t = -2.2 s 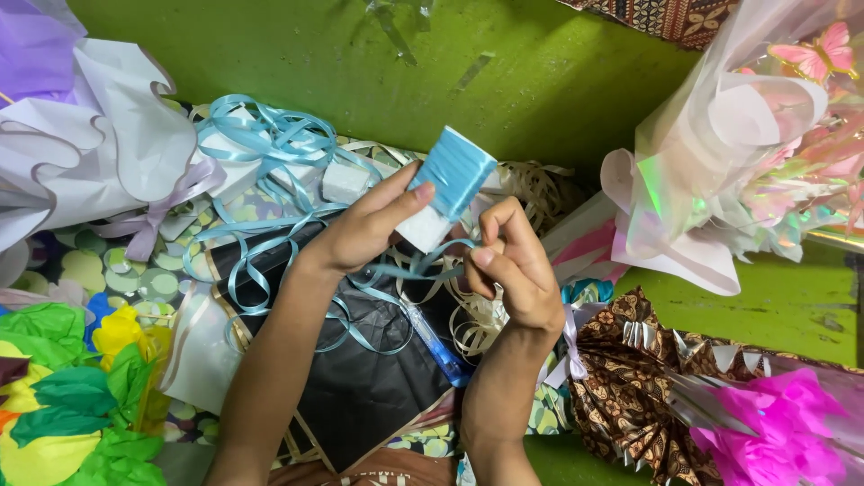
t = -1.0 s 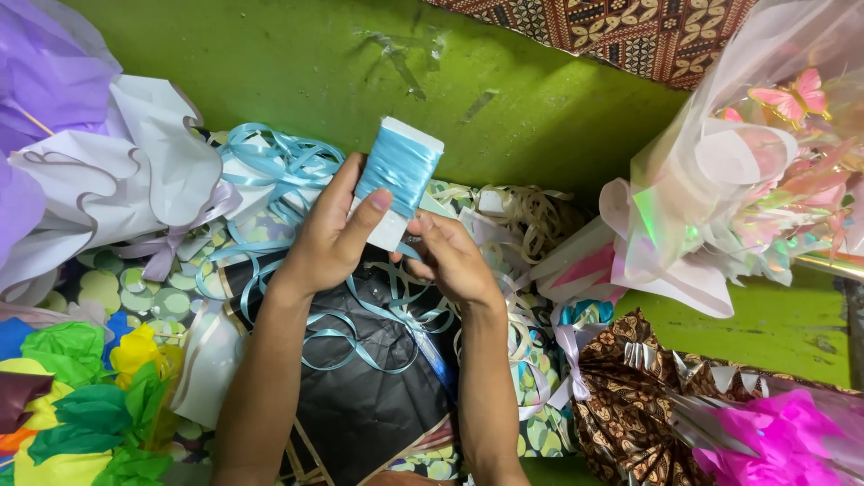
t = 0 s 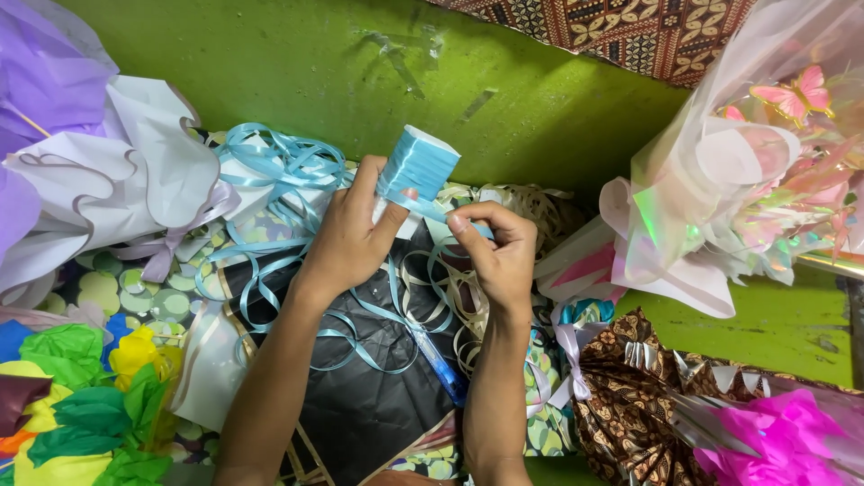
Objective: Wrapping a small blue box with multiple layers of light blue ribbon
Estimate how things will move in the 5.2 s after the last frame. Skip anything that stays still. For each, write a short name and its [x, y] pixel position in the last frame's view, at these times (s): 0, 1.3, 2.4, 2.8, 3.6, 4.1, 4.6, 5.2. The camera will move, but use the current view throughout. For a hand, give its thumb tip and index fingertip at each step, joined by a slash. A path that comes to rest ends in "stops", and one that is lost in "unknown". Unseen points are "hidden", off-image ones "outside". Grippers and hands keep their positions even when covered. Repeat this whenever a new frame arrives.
light blue satin ribbon: [435, 212] [470, 218] stops
left hand: [411, 195]/[403, 187] [436, 233]/[422, 184] [419, 203]/[414, 188] [423, 202]/[415, 188] [425, 203]/[419, 187] [419, 196]/[426, 181] [420, 195]/[422, 177] [443, 205]/[423, 170]
right hand: [447, 213]/[448, 210] [447, 206]/[446, 203] [458, 223]/[471, 181] [455, 210]/[453, 210] [442, 210]/[446, 203] [446, 207]/[443, 211] [451, 214]/[451, 216] [443, 197]/[444, 199]

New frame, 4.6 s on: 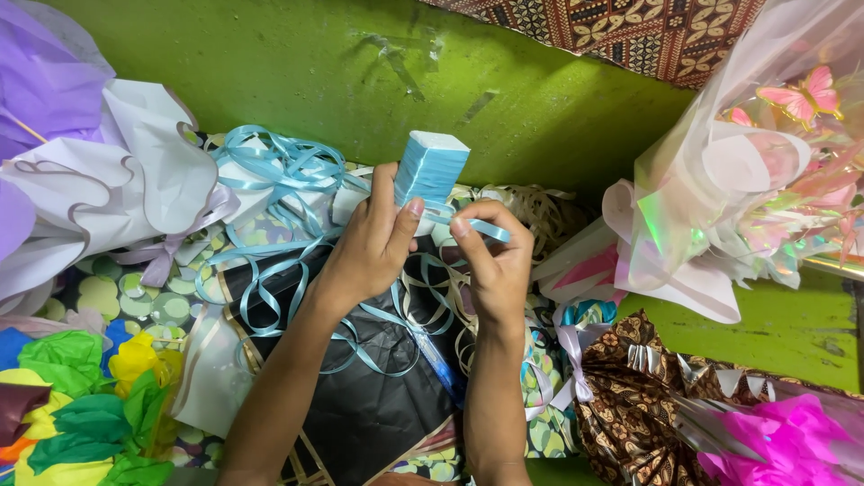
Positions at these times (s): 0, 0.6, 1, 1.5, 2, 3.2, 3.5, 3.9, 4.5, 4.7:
white foam block wrapped in blue ribbon: [428, 180] [430, 182] [423, 178] [415, 184] [435, 203] [484, 268] [484, 258] [479, 222] [453, 207] [446, 204]
light blue satin ribbon: [473, 225] [471, 220] [467, 210] [451, 224] [455, 236] [450, 275] [453, 266] [465, 243] [480, 241] [472, 243]
left hand: [420, 199]/[421, 180] [442, 209]/[422, 173] [417, 193]/[422, 187] [397, 196]/[413, 166] [405, 200]/[447, 177] [463, 247]/[459, 237] [446, 219]/[464, 238] [460, 246]/[460, 215] [426, 234]/[455, 213] [416, 232]/[445, 215]
right hand: [451, 218]/[450, 220] [443, 201]/[444, 202] [461, 200]/[463, 205] [468, 214]/[468, 224] [453, 226]/[455, 227] [483, 292]/[494, 243] [469, 285]/[492, 232] [475, 249]/[501, 216] [479, 232]/[487, 236] [478, 239]/[489, 246]

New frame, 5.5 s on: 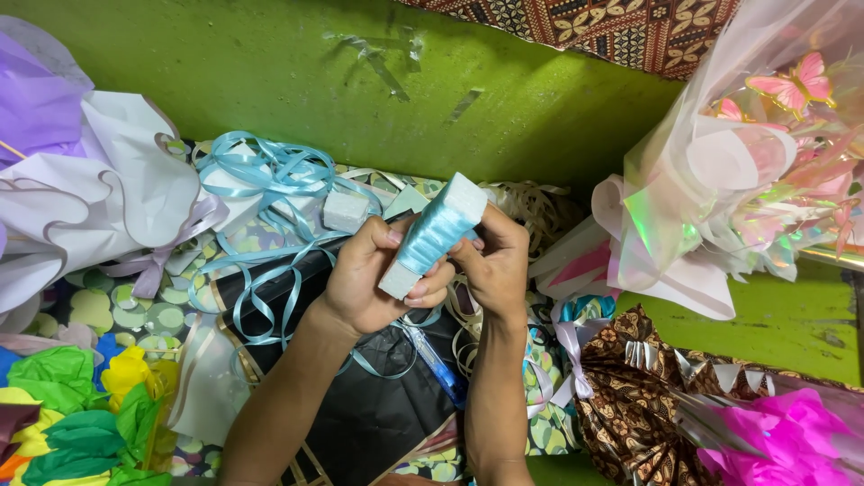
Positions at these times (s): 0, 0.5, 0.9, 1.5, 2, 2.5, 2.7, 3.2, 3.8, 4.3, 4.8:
white foam block wrapped in blue ribbon: [433, 236] [436, 248] [447, 215] [427, 186] [443, 226] [444, 222] [445, 207] [421, 180] [446, 217] [458, 212] [436, 184]
light blue satin ribbon: [473, 243] [448, 263] [471, 233] [461, 224] [459, 252] [460, 243] [465, 230] [452, 220] [458, 250] [460, 235] [461, 220]
left hand: [403, 240]/[433, 242] [407, 240]/[444, 226] [431, 251]/[429, 212] [396, 202]/[410, 201] [415, 220]/[447, 250] [404, 207]/[442, 224] [438, 236]/[442, 207] [399, 201]/[409, 192] [410, 218]/[442, 235] [408, 205]/[437, 195] [402, 202]/[423, 197]
right hand: [443, 235]/[445, 222] [451, 251]/[444, 245] [459, 227]/[460, 229] [469, 219]/[471, 223] [456, 238]/[457, 207] [455, 232]/[450, 215] [452, 222]/[458, 223] [459, 217]/[462, 222] [458, 234]/[457, 199] [463, 220]/[455, 217] [456, 213]/[459, 213]

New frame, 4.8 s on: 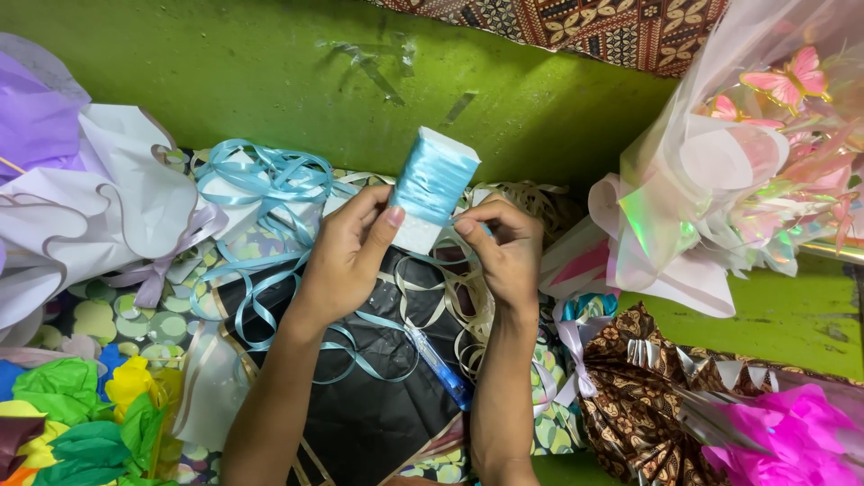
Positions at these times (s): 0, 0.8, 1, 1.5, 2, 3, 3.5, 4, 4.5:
white foam block wrapped in blue ribbon: [432, 188] [446, 197] [434, 181] [438, 190] [460, 207] [445, 184] [425, 166] [440, 176] [457, 193]
light blue satin ribbon: [459, 223] [458, 227] [459, 226] [458, 232] [456, 246] [461, 226] [447, 214] [453, 222] [458, 230]
left hand: [399, 207]/[420, 201] [441, 265]/[423, 200] [414, 219]/[413, 192] [411, 215]/[433, 192] [436, 249]/[426, 204] [403, 209]/[386, 187] [416, 216]/[378, 174] [431, 237]/[395, 190] [441, 239]/[432, 217]
right hand: [454, 216]/[457, 216] [437, 219]/[449, 191] [434, 218]/[443, 199] [455, 214]/[459, 214] [449, 234]/[444, 217] [447, 215]/[444, 206] [446, 217]/[447, 222] [454, 212]/[448, 220] [450, 221]/[453, 214]

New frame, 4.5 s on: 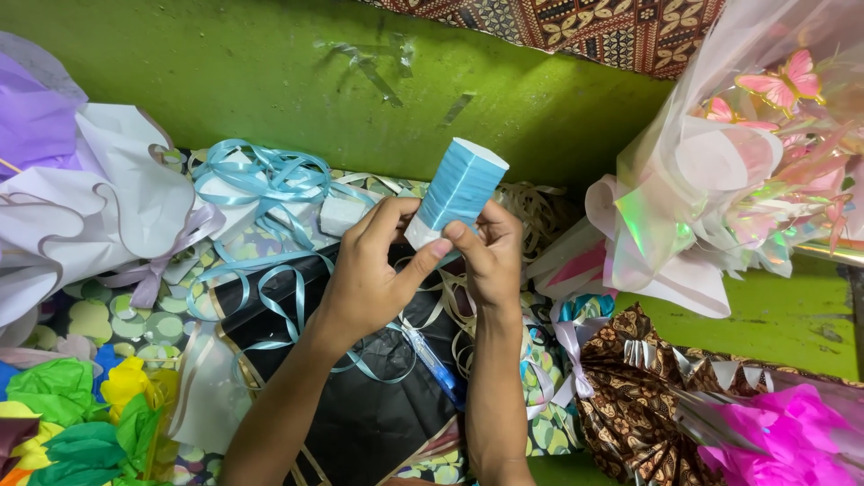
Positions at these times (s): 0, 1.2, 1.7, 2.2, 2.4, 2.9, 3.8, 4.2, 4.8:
white foam block wrapped in blue ribbon: [455, 193] [441, 183] [453, 186] [474, 203] [465, 193] [457, 180] [491, 207] [479, 192] [469, 190]
light blue satin ribbon: [456, 229] [451, 228] [464, 235] [473, 253] [470, 238] [470, 226] [490, 256] [476, 240] [475, 238]
left hand: [439, 239]/[430, 216] [421, 227]/[431, 217] [406, 220]/[439, 234] [423, 215]/[444, 202] [458, 255]/[433, 192] [409, 216]/[445, 206] [443, 233]/[477, 253] [470, 253]/[437, 195] [419, 220]/[458, 224]
right hand: [448, 221]/[451, 213] [441, 219]/[444, 200] [459, 224]/[460, 212] [470, 242]/[454, 215] [455, 230]/[452, 199] [463, 216]/[453, 202] [490, 254]/[457, 229] [468, 230]/[463, 206] [459, 225]/[447, 211]

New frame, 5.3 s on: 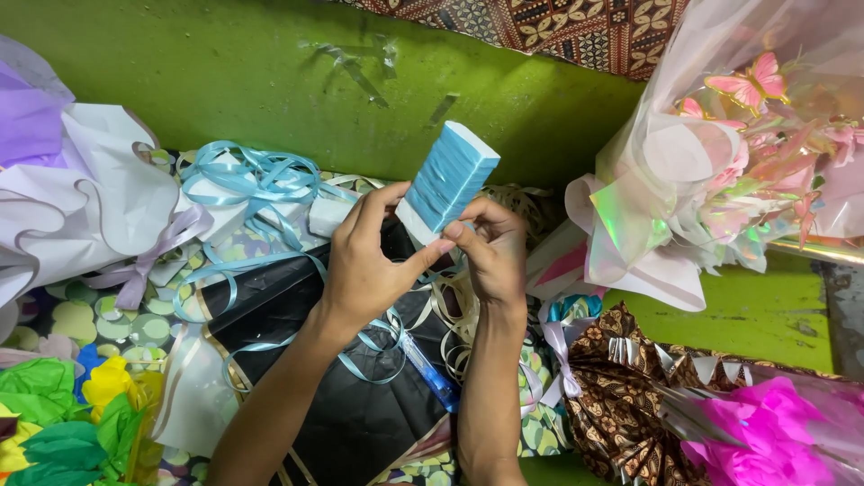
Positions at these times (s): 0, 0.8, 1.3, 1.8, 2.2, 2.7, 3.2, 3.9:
white foam block wrapped in blue ribbon: [447, 182] [427, 170] [446, 193] [460, 190] [446, 183] [442, 184] [454, 202] [440, 171]
light blue satin ribbon: [452, 228] [439, 224] [441, 244] [448, 239] [448, 234] [450, 239] [452, 257] [441, 226]
left hand: [443, 241]/[407, 184] [394, 214]/[401, 210] [384, 204]/[419, 179] [437, 238]/[410, 184] [386, 207]/[420, 202] [405, 210]/[435, 213] [408, 220]/[438, 255] [420, 220]/[404, 193]
right hand: [449, 219]/[454, 218] [442, 224]/[444, 237] [429, 225]/[433, 217] [443, 231]/[446, 217] [447, 220]/[452, 225] [432, 228]/[438, 233] [444, 247]/[426, 237] [451, 223]/[451, 223]

